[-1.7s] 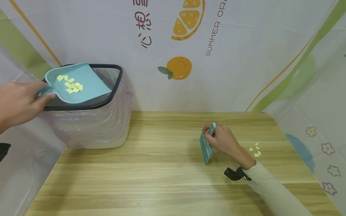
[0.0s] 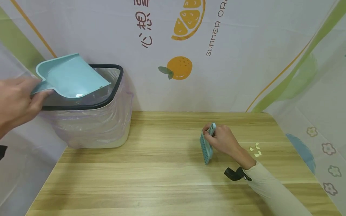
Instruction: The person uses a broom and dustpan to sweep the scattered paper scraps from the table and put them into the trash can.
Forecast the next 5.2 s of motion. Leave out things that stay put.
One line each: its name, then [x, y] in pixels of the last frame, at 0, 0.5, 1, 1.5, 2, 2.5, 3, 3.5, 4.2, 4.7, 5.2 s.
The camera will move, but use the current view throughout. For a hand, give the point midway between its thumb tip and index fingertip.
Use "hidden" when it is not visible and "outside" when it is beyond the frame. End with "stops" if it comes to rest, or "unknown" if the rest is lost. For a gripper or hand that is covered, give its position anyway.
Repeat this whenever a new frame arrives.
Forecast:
light blue dustpan: [73, 77] [72, 80] [73, 71] [95, 78] [128, 86] [167, 107] [180, 129] [183, 145] [184, 151] stops
left hand: [39, 90] [39, 81] [40, 89] [60, 96] [92, 104] [136, 116] [156, 129] [162, 145] [164, 151] stops

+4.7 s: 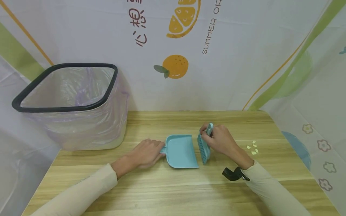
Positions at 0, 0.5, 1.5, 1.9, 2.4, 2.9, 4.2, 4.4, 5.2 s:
small light blue hand broom: [204, 146] [205, 145] [258, 135] [269, 143] [254, 144] [236, 142] [222, 140] [224, 136] [216, 144]
small bunch of yellow paper scraps: [253, 148] [253, 148] [253, 148] [253, 148] [249, 149] [231, 147] [214, 144] [214, 143] [209, 148]
right hand: [200, 133] [201, 133] [255, 122] [263, 128] [246, 129] [228, 128] [219, 127] [220, 123] [209, 135]

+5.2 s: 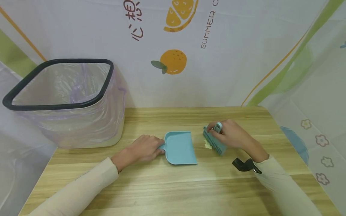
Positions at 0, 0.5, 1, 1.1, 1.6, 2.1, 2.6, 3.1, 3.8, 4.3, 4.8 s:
small light blue hand broom: [215, 140] [215, 143] [208, 141] [212, 139] [207, 142] [195, 142] [198, 140] [193, 140] [196, 142] [195, 141] [188, 143]
small bunch of yellow paper scraps: [208, 145] [208, 145] [199, 142] [199, 142] [199, 141] [189, 142] [180, 144] stops
right hand: [207, 131] [210, 131] [203, 127] [205, 127] [197, 129] [188, 129] [190, 129] [187, 128] [189, 129] [189, 129] [181, 131]

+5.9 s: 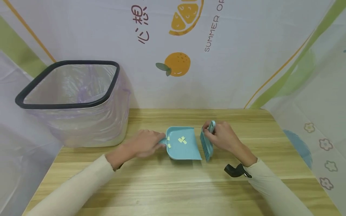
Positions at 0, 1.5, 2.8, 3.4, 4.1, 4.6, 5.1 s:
light blue dustpan: [182, 143] [136, 88] [70, 79] [61, 70] [92, 77] [118, 79] [149, 92]
small bunch of yellow paper scraps: [181, 140] [134, 87] [85, 97] hidden hidden hidden hidden
left hand: [161, 145] [103, 99] [34, 79] [29, 79] [55, 99] [82, 97] [119, 101]

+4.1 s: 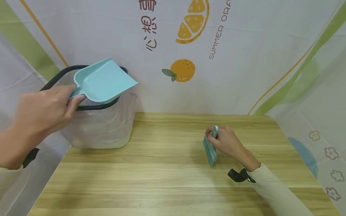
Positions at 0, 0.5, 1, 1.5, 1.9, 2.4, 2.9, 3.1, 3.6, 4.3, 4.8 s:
light blue dustpan: [103, 81] [127, 84] [156, 96] [175, 118] [183, 136] [184, 146] [185, 148] [185, 149] stops
small light blue hand broom: [210, 149] [211, 149] [210, 149] [210, 149] [211, 149] [211, 150] [211, 150] [211, 150] [212, 149] [205, 143] [197, 143]
left hand: [69, 101] [93, 100] [127, 104] [149, 121] [159, 138] [163, 147] [165, 148] [166, 149] stops
right hand: [205, 136] [205, 136] [205, 136] [205, 136] [206, 137] [206, 137] [206, 137] [206, 137] [206, 137] [203, 136] [200, 144]

